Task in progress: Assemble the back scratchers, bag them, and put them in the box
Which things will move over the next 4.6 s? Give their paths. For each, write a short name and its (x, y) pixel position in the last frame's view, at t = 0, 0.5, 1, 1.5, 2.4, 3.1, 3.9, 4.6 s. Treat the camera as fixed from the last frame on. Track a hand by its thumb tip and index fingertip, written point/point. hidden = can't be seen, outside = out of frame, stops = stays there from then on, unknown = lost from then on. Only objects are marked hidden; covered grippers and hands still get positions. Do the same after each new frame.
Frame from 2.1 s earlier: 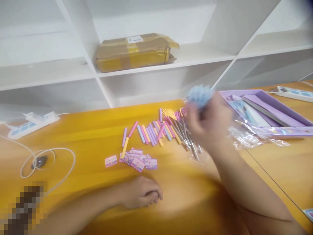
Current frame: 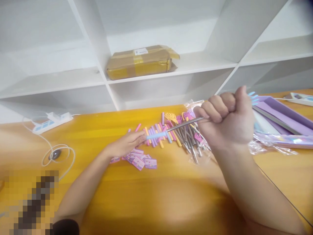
telescopic back scratcher with blue claw: (208, 116) (203, 120) (209, 119) (145, 125) (137, 125) (134, 131) (140, 141) (140, 147)
light blue handle sleeve: (156, 135) (155, 139) (161, 139) (166, 135) (174, 127) (173, 130) (163, 140) (159, 145)
left hand: (148, 136)/(145, 147) (149, 138)/(147, 149) (155, 140)/(153, 150) (157, 155)/(162, 154) (114, 124)/(110, 117) (109, 122)/(111, 127) (120, 132)/(122, 139) (128, 140)/(130, 148)
right hand: (257, 75)/(228, 113) (255, 82)/(224, 113) (259, 80)/(223, 114) (150, 136)/(151, 144) (165, 127)/(176, 133) (177, 119)/(189, 136) (167, 130)/(175, 146) (163, 137)/(174, 151)

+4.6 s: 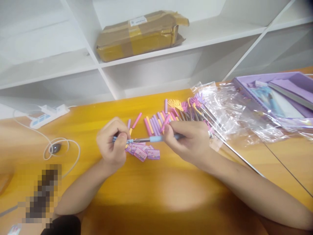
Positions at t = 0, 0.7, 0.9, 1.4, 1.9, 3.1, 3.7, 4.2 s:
telescopic back scratcher with blue claw: (139, 140) (165, 102) (171, 108) (149, 120) (147, 125) (179, 68) (173, 74) (166, 81)
light blue handle sleeve: (162, 138) (154, 124) (149, 120) (135, 127) hidden (43, 96) (57, 100) (70, 103)
left hand: (124, 133)/(127, 142) (157, 133)/(157, 134) (148, 125)/(149, 127) (140, 131)/(136, 127) (141, 132)/(139, 128) (60, 97)/(55, 94) unknown
right hand: (167, 127)/(181, 143) (156, 117)/(152, 119) (165, 108)/(161, 105) (161, 120)/(160, 109) (163, 125)/(157, 124) unknown

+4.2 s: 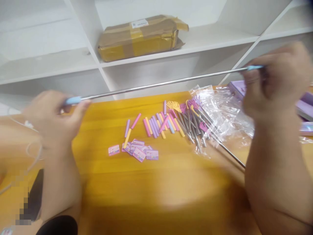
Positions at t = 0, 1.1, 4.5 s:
telescopic back scratcher with blue claw: (166, 83) (146, 124) (167, 108)
light blue handle sleeve: (71, 101) (131, 125) (101, 121)
left hand: (89, 104)/(72, 108) (135, 127)/(136, 122) (110, 122)/(94, 121)
right hand: (230, 74)/(229, 76) (167, 128)/(157, 124) (215, 100)/(206, 97)

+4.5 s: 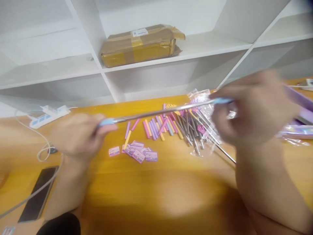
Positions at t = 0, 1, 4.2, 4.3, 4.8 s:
telescopic back scratcher with blue claw: (164, 111) (148, 128) (160, 137) (162, 140) (158, 122)
light blue handle sleeve: (104, 123) (132, 129) (142, 138) (143, 141) (139, 127)
left hand: (112, 124)/(98, 122) (138, 131)/(131, 132) (150, 143)/(140, 138) (151, 145)/(142, 141) (142, 129)/(137, 131)
right hand: (208, 104)/(200, 101) (163, 128)/(160, 128) (183, 136)/(176, 139) (182, 142)/(177, 145) unknown

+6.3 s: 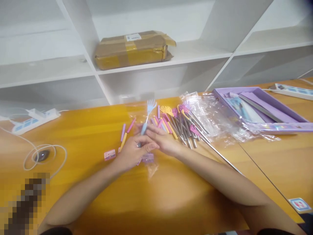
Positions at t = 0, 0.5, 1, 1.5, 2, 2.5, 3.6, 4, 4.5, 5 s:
telescopic back scratcher with blue claw: (148, 117) (161, 111) (157, 118) (154, 114) (158, 120) (155, 122) (148, 122) (148, 123) (146, 130) (140, 127)
light blue handle sleeve: (144, 130) (163, 124) (158, 131) (158, 128) (163, 124) (168, 120) (162, 123) (162, 127) (155, 129) (148, 132)
long clear plastic bag: (146, 134) (34, 107) (61, 119) (69, 138) (57, 125) (54, 128) (79, 88) (100, 80) (114, 87) (128, 109)
left hand: (157, 144)/(155, 150) (112, 118)/(114, 121) (129, 126)/(124, 121) (145, 147)/(143, 130) (123, 139)/(115, 115) (129, 136)/(120, 114) (137, 128)/(134, 118) (138, 128)/(137, 123) (141, 135)/(144, 132) (143, 131)/(143, 132)
right hand: (145, 133)/(137, 129) (154, 126)/(153, 114) (145, 135)/(148, 135) (148, 133)/(147, 128) (166, 117)/(167, 123) (162, 120)/(166, 123) (154, 124)/(157, 126) (153, 125)/(156, 128) (148, 138)/(144, 134) (145, 137)/(145, 145)

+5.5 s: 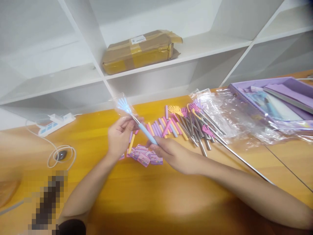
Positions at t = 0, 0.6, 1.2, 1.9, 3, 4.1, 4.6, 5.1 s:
telescopic back scratcher with blue claw: (135, 119) (135, 112) (127, 128) (113, 129) (117, 127) (119, 125) (126, 120) (132, 122)
light blue handle sleeve: (148, 135) (149, 129) (146, 132) (135, 135) (137, 134) (136, 137) (138, 137) (145, 135)
long clear plastic bag: (125, 109) (130, 110) (101, 118) (96, 123) (114, 126) (129, 134) (134, 134) (139, 129)
left hand: (136, 120)/(136, 117) (143, 126)/(144, 122) (90, 119)/(107, 108) (90, 110)/(96, 123) (109, 110)/(109, 124) (126, 122)/(126, 123) (129, 119)/(136, 117) (140, 123)/(147, 117)
right hand: (151, 145)/(152, 152) (153, 142)/(152, 120) (156, 136)/(154, 135) (154, 142)/(152, 141) (160, 152)/(155, 153) (155, 154)/(152, 143) (164, 139)/(155, 139) (155, 149)/(159, 146)

